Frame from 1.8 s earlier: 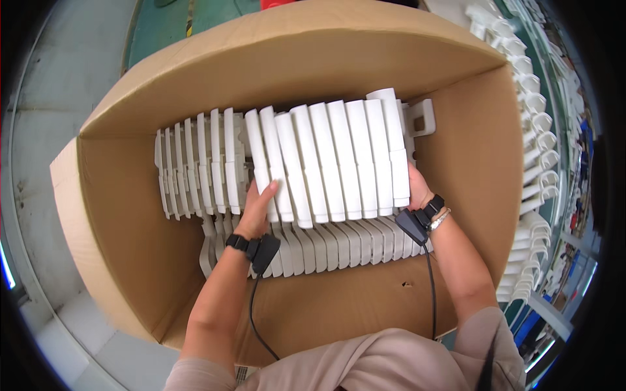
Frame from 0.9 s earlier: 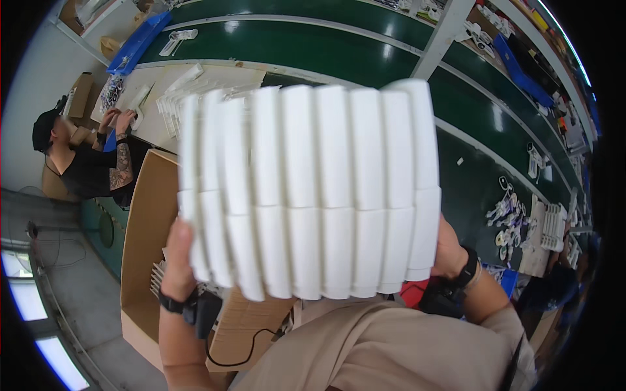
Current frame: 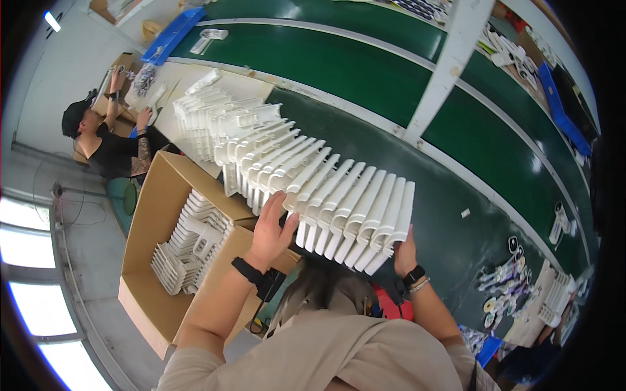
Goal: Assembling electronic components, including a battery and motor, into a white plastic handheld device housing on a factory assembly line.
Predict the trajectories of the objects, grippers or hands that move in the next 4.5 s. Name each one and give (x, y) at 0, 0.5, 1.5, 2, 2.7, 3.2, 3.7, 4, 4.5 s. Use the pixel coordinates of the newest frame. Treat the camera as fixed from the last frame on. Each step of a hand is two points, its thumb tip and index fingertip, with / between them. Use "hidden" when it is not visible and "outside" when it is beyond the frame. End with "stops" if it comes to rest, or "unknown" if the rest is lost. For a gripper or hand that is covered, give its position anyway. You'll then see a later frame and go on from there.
stack of about ten white plastic housing shells: (354, 213) (318, 198) (299, 178) (289, 178) stops
stack of about seven white plastic housing shells: (168, 267) (168, 267) (168, 267) (168, 267) (168, 267) (168, 267) (178, 263) (189, 259) (190, 257)
white pistol-shaped housing shell: (205, 241) (205, 241) (205, 241) (205, 241) (205, 241) (227, 227) (185, 244) (194, 243) (190, 238)
left hand: (297, 213)/(285, 193) (287, 189)/(281, 167) (220, 199)/(208, 177) (184, 284)/(175, 276) (176, 276)/(176, 270) (173, 285)/(169, 281) (171, 277)/(171, 281) (174, 273)/(184, 275) (176, 274)/(188, 269)
right hand: (410, 225)/(398, 218) (396, 220)/(378, 215) (354, 182)/(358, 179) (388, 210)/(385, 210) (207, 226)/(208, 216) (234, 233)/(235, 223) (187, 250)/(194, 249) (199, 245)/(203, 240) (202, 244)/(206, 248)

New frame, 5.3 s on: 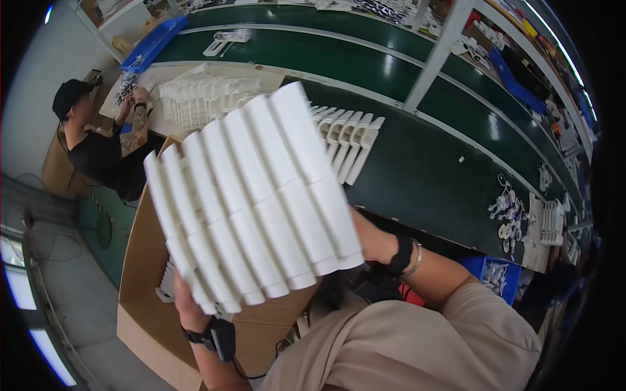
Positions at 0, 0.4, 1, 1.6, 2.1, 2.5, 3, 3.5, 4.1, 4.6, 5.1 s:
stack of about seven white plastic housing shells: (245, 205) (424, 186) (401, 161) (393, 157) stops
white pistol-shaped housing shell: (323, 176) (463, 186) (431, 169) (420, 176) (463, 195) stops
left hand: (175, 278)/(193, 254) (397, 170)/(397, 173) (389, 171)/(368, 154) (382, 180)/(365, 155) (371, 245)/(369, 225) (353, 253)/(352, 245) (349, 263)/(348, 251) (412, 212)/(407, 206) (431, 189)/(425, 186) (419, 226)/(414, 222) (436, 247)/(433, 240)
right hand: (317, 226)/(299, 196) (453, 204)/(440, 203) (419, 180)/(405, 182) (420, 191)/(415, 186) (458, 201)/(464, 202) (384, 301)/(384, 296) (398, 314)/(400, 314) (436, 317)/(433, 313) (459, 279)/(453, 279) (450, 277)/(444, 269) (473, 262)/(473, 257)

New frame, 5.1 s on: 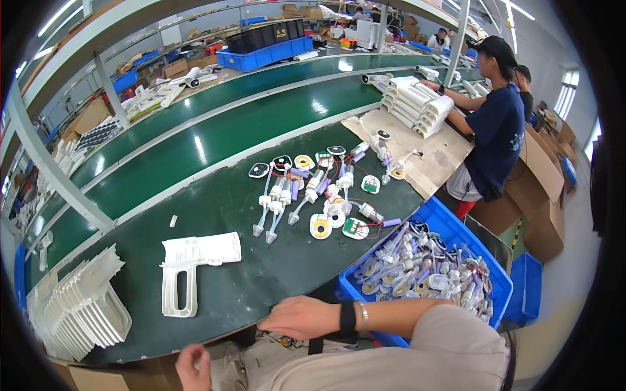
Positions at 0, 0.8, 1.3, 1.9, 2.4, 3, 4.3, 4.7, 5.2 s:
white pistol-shaped housing shell: (191, 261) (196, 249) stops
wired motor, pump and battery assembly: (268, 195) (268, 195) (268, 195) (268, 195) (268, 195) (280, 193) (208, 230) (221, 251) (221, 261)
left hand: (205, 354)/(200, 346) (219, 311)/(204, 290) (144, 334)/(148, 294) unknown
right hand: (274, 333)/(264, 328) (273, 316)/(270, 313) (279, 329)/(276, 323) outside (324, 238)/(317, 232) (268, 163)/(272, 161) (201, 249)/(201, 220) (211, 273)/(211, 264) (204, 284)/(191, 258)

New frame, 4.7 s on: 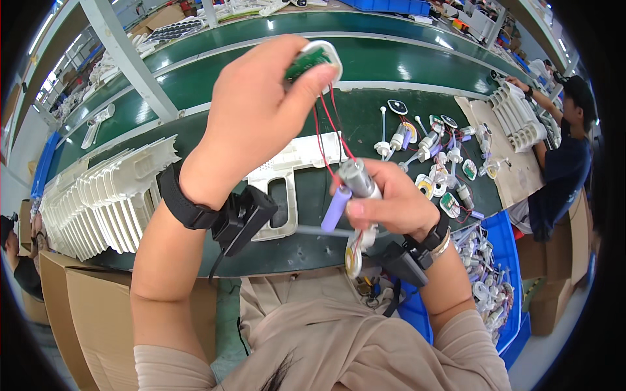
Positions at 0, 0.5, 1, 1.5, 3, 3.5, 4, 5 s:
wired motor, pump and battery assembly: (357, 179) (353, 190) (332, 192) (290, 150) (303, 157) (298, 156) (301, 162) (284, 168)
left hand: (331, 72)/(315, 62) (365, 87)/(355, 72) (233, 176)/(234, 164) (241, 166)/(234, 150) (245, 182)/(248, 181) (255, 198)/(252, 182) (256, 210)/(253, 197) (248, 220)/(250, 200)
right hand: (344, 203)/(337, 190) (330, 214)/(311, 175) (330, 197)/(313, 169) (296, 154)/(297, 145) (264, 176)/(259, 173) (260, 170)/(261, 172) (266, 177)/(267, 176) (311, 180)/(310, 175)

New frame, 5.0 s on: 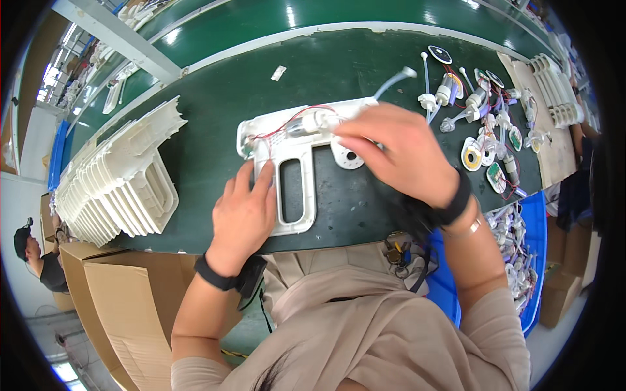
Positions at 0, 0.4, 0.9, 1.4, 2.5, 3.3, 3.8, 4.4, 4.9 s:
wired motor, pump and battery assembly: (311, 123) (327, 121) (301, 106) (271, 131) (312, 121) (312, 128) (317, 140) (316, 141) (332, 138)
left hand: (269, 188)/(271, 164) (326, 162)/(346, 146) (300, 111)/(304, 103) (263, 119)/(276, 124) (328, 112)/(325, 92) (297, 150)/(288, 117) (296, 163)/(291, 123) (302, 165)/(294, 127) (322, 115)/(322, 87)
right hand: (347, 142)/(345, 135) (383, 148)/(368, 127) (375, 141)/(361, 121) (358, 134)/(350, 123) (359, 98)/(369, 88) (380, 108)/(397, 112) (383, 118)/(400, 118) (353, 136)/(363, 121) (340, 143)/(343, 129)

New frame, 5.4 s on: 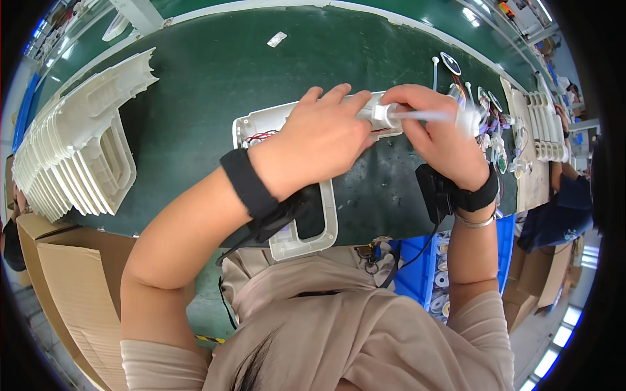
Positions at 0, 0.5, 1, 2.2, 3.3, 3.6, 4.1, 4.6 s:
white pistol-shaped housing shell: (303, 154) (303, 154) (303, 154) (303, 154) (337, 42) outside outside outside
wired motor, pump and battery assembly: (357, 115) (350, 116) (324, 114) (315, 122) (357, 28) outside outside outside
left hand: (362, 136)/(358, 125) (341, 126)/(344, 116) (313, 128)/(318, 94) (299, 140)/(308, 93) (301, 102)/(275, 52) outside (339, 71)/(342, 40) (124, 99)/(118, 68)
right hand: (400, 114)/(389, 104) (383, 144)/(373, 126) (389, 146)/(378, 129) (356, 150)/(355, 142) (369, 90)/(371, 73) (372, 107)/(372, 92) (366, 111)/(370, 98) (355, 128)/(357, 112)

